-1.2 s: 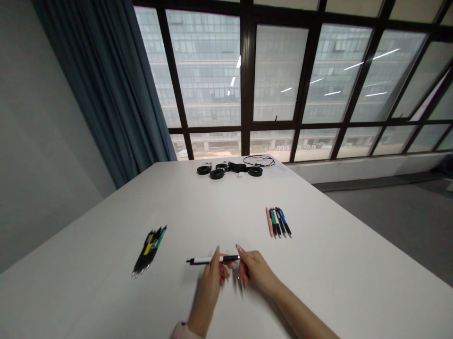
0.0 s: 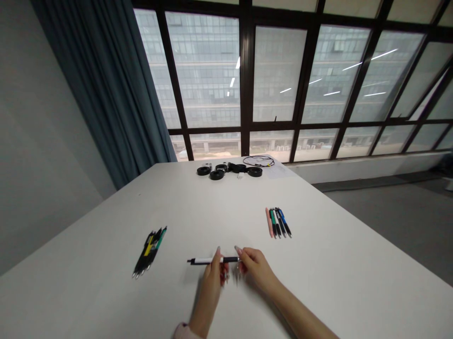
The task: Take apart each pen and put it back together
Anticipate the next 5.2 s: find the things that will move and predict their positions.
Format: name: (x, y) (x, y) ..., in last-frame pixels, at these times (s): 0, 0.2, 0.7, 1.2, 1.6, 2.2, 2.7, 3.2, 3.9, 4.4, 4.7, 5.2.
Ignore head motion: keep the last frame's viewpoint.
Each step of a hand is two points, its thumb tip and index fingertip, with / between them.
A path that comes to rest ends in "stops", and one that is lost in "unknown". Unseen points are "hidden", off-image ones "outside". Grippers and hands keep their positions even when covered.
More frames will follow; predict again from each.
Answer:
white and black pen: (212, 261) (213, 260) (215, 261) (212, 261) (212, 261) (212, 259) (213, 260) (250, 229) (267, 221) stops
left hand: (218, 247)/(225, 266) (218, 247)/(224, 266) (220, 247)/(226, 267) (218, 246)/(224, 267) (218, 246)/(223, 265) (217, 245)/(222, 262) (216, 246)/(217, 271) (221, 246)/(219, 272) (222, 247)/(220, 271) (221, 247)/(219, 271) (221, 247)/(219, 271) (218, 247)/(217, 268)
right hand: (237, 247)/(240, 268) (238, 246)/(240, 272) (239, 246)/(242, 269) (238, 248)/(239, 265) (238, 248)/(238, 262) (247, 241)/(239, 263) (234, 266)/(227, 262) (259, 234)/(252, 229) (271, 234)/(264, 229) (271, 235)/(265, 229) (270, 235)/(265, 231) (267, 234)/(264, 234)

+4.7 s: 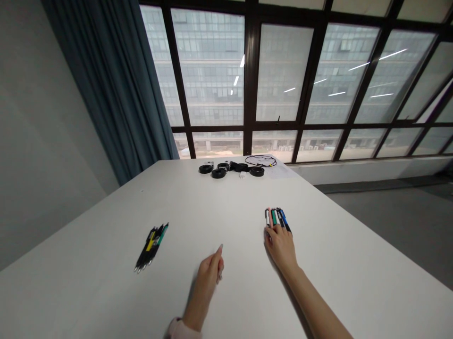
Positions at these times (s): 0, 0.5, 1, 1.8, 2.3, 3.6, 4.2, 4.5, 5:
green pen with black grip: (161, 240) (161, 240) (161, 240) (164, 233) (218, 248) (238, 248) (236, 246) (224, 246) (217, 247)
left hand: (222, 245)/(219, 268) (219, 244)/(217, 265) (155, 240)/(153, 240) (163, 235)/(158, 238) (216, 240)/(214, 245) (216, 258)/(216, 269) (220, 261)/(221, 272) (226, 247)/(231, 257) (225, 248)/(230, 252)
right hand: (270, 235)/(265, 231) (268, 234)/(265, 233) (267, 234)/(264, 232) (267, 234)/(264, 233) (267, 233)/(264, 233) (236, 258)/(242, 260) (239, 252)/(240, 259) (233, 248)/(232, 272) (234, 246)/(233, 274)

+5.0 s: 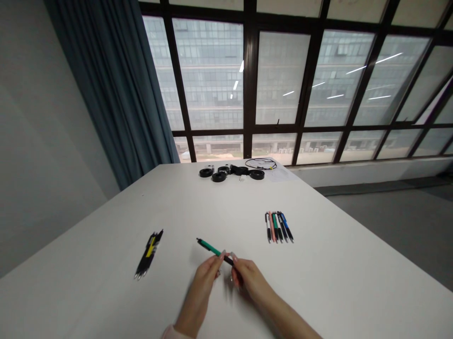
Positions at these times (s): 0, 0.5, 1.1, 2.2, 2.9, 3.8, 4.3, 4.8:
green pen with black grip: (217, 253) (219, 255) (216, 253) (215, 252) (214, 253) (194, 248) (203, 252) (211, 256)
thin ink refill: hidden hidden hidden hidden hidden (222, 257) (232, 251) (240, 249)
left hand: (225, 253)/(230, 258) (228, 253)/(226, 266) (225, 252)/(224, 266) (225, 252)/(221, 267) (224, 251)/(220, 267) (204, 246)/(205, 255) unknown
right hand: (234, 252)/(234, 281) (229, 272)/(233, 279) (232, 269)/(231, 267) (232, 270)/(234, 277) (232, 270)/(236, 275) (236, 258)/(237, 267) (246, 245)/(247, 255) (250, 248)/(251, 254)

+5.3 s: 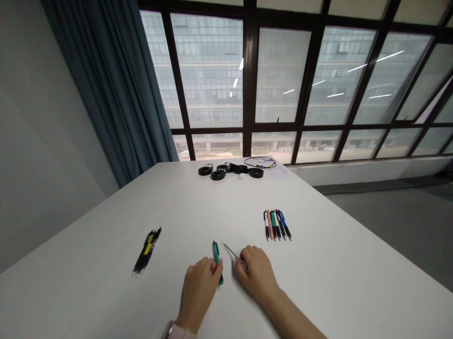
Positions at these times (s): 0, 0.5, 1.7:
green pen with black grip: (218, 263) (220, 257) (228, 255)
right hand: (241, 260)/(240, 264) (235, 270)/(234, 271) (241, 263)/(233, 260)

